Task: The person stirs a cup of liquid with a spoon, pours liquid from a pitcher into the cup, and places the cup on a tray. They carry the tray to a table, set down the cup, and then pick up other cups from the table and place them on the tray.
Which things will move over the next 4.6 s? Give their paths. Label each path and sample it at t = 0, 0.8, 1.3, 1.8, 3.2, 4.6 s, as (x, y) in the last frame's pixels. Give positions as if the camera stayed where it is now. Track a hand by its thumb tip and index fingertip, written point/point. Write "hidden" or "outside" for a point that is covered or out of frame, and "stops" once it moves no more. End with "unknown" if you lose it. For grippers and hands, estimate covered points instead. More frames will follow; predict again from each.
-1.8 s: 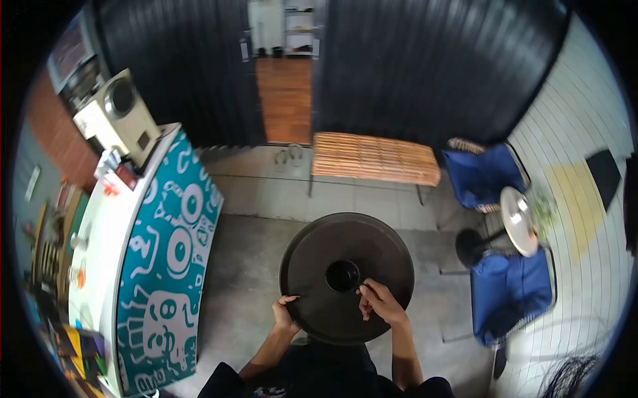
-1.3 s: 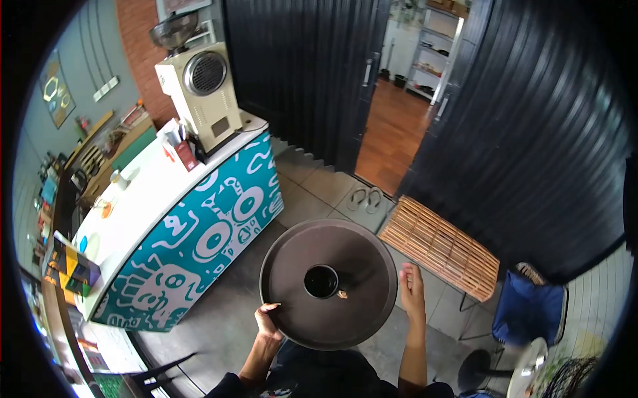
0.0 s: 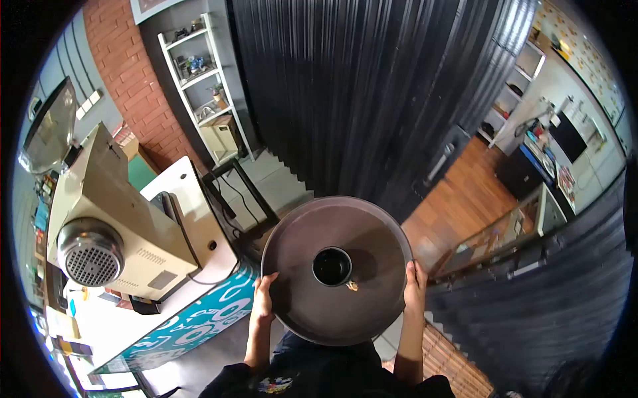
round brown serving tray: (337, 271) (289, 146) (254, 124) (215, 114) (131, 162) (123, 166)
black cup with wooden handle: (332, 267) (283, 147) (250, 125) (214, 115) (129, 163) (121, 165)
left hand: (268, 276)/(274, 275) (244, 163)/(249, 169) (218, 141)/(226, 145) (190, 132)/(199, 134) (120, 178)/(126, 178) (114, 181)/(120, 185)
right hand: (411, 262)/(407, 262) (335, 125)/(337, 129) (288, 99)/(293, 105) (238, 90)/(241, 94) (138, 144)/(139, 144) (123, 164)/(124, 163)

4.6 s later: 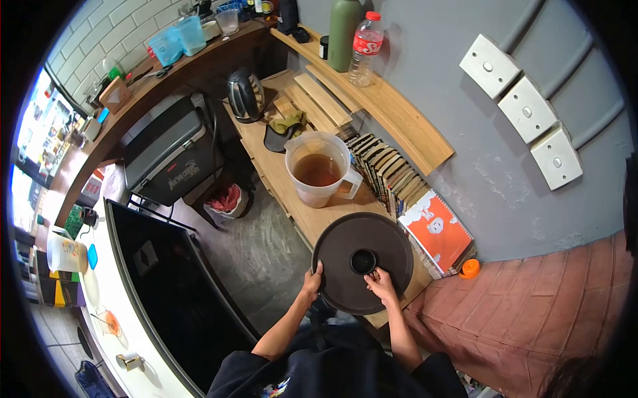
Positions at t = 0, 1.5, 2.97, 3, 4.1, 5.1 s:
black cup with wooden handle: (363, 262) (141, 344) (153, 386) stops
light grey mug with gold handle: (129, 361) (129, 361) (129, 361) (129, 361) (126, 360) (121, 349)
left hand: (320, 260)/(322, 265) (151, 344)/(135, 346) (155, 378)/(149, 387) (156, 380)/(149, 388) (123, 351)/(121, 371) (117, 342)/(112, 353)
right hand: (364, 275)/(367, 273) (144, 337)/(155, 343) (141, 352)/(145, 352) (138, 350)/(143, 351) (97, 318)/(98, 318) (97, 320)/(97, 320)

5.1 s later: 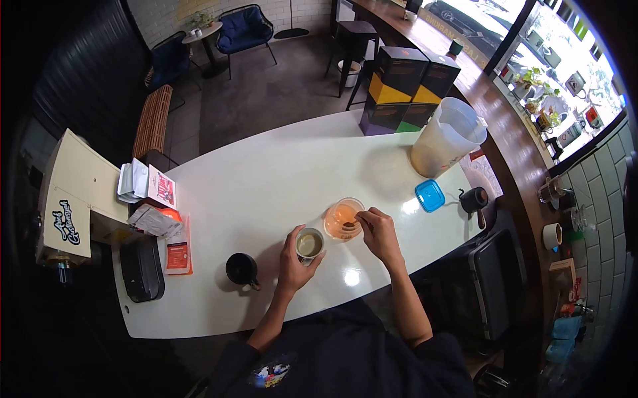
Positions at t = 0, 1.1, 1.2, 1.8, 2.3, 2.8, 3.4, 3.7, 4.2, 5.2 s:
metal spoon: (355, 222) (373, 218) (377, 216) (365, 222) (391, 209) (441, 205) (437, 207) (434, 206) stops
left hand: (322, 252)/(303, 227) (329, 249)/(312, 226) (329, 250)/(312, 227) (327, 248)/(311, 226) (333, 246)/(314, 224) stops
right hand: (360, 218)/(358, 215) (399, 229)/(391, 223) (403, 229)/(395, 223) (385, 243)/(379, 233) (409, 226)/(400, 219) (437, 223)/(436, 218) (431, 222)/(432, 220) (426, 223)/(431, 223) (427, 217)/(431, 217) (371, 213)/(370, 216)

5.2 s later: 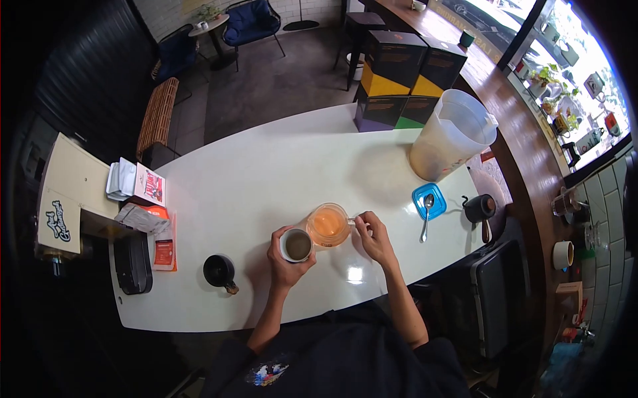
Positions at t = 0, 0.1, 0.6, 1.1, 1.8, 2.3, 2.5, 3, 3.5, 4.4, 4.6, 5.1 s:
light grey mug with gold handle: (295, 246) (296, 245) (299, 244) (306, 244) (328, 246) stops
small clear glass pitcher: (328, 225) (328, 225) (331, 224) (363, 218) (362, 231) (350, 231) (348, 231) (350, 229) (347, 225) (339, 223) stops
left hand: (313, 250)/(292, 228) (313, 251)/(291, 228) (317, 249)/(295, 227) (321, 251)/(302, 225) (343, 253)/(328, 229) stops
right hand: (356, 220)/(357, 222) (356, 219)/(358, 223) (354, 219)/(357, 235) (384, 210)/(396, 228) (373, 224)/(398, 227) (352, 229)/(381, 225) (351, 231)/(376, 225) (351, 236)/(371, 225) (350, 238)/(364, 221) (333, 246)/(338, 232) (331, 247)/(336, 233) (336, 249)/(343, 233)

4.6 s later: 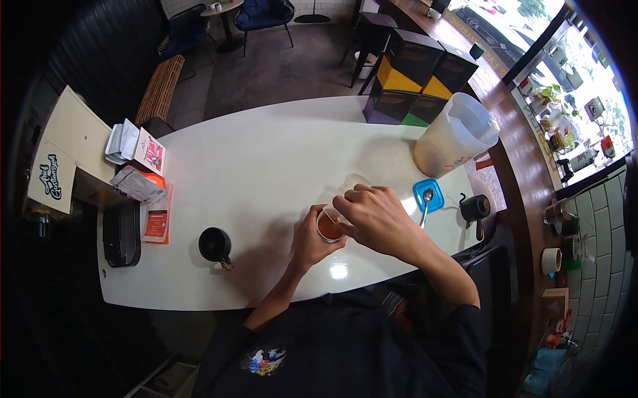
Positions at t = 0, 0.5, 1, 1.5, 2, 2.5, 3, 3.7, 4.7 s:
small clear glass pitcher: (351, 198) (356, 198) (347, 198) (342, 196) (342, 201) (344, 203) (353, 202) (378, 203) (360, 198)
right hand: (342, 223)/(348, 209) (347, 224)/(357, 208) (339, 229)/(344, 220) (347, 236)/(339, 225) (346, 243)/(336, 228) (360, 251)/(345, 234) (357, 242)/(367, 237) (401, 203)/(411, 212) (361, 237)/(357, 226)

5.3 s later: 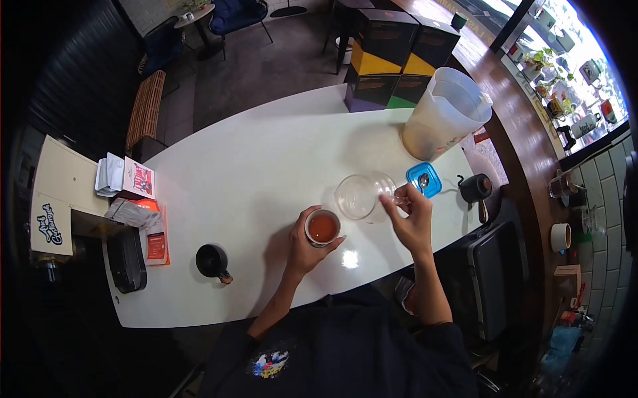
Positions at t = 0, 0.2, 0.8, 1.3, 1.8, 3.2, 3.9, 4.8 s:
black cup with wooden handle: (211, 261) (211, 261) (211, 261) (211, 261) (211, 261) (216, 261) (228, 253) (233, 241)
light grey mug with gold handle: (322, 227) (321, 227) (309, 227) (304, 219) stops
small clear glass pitcher: (364, 196) (375, 189) (363, 193) stops
left hand: (342, 237)/(320, 209) (341, 237)/(319, 209) (328, 237)/(311, 207) (325, 232)/(308, 201) (322, 233)/(291, 199) (230, 266)/(203, 245) (242, 266)/(222, 238) (246, 257)/(225, 223)
right hand: (382, 195)/(395, 205) (396, 191)/(401, 209) (382, 204)/(377, 221) (377, 206)/(370, 221) (373, 208)/(368, 218) (277, 296)/(280, 292) (316, 246)/(334, 223) (295, 232)/(311, 212)

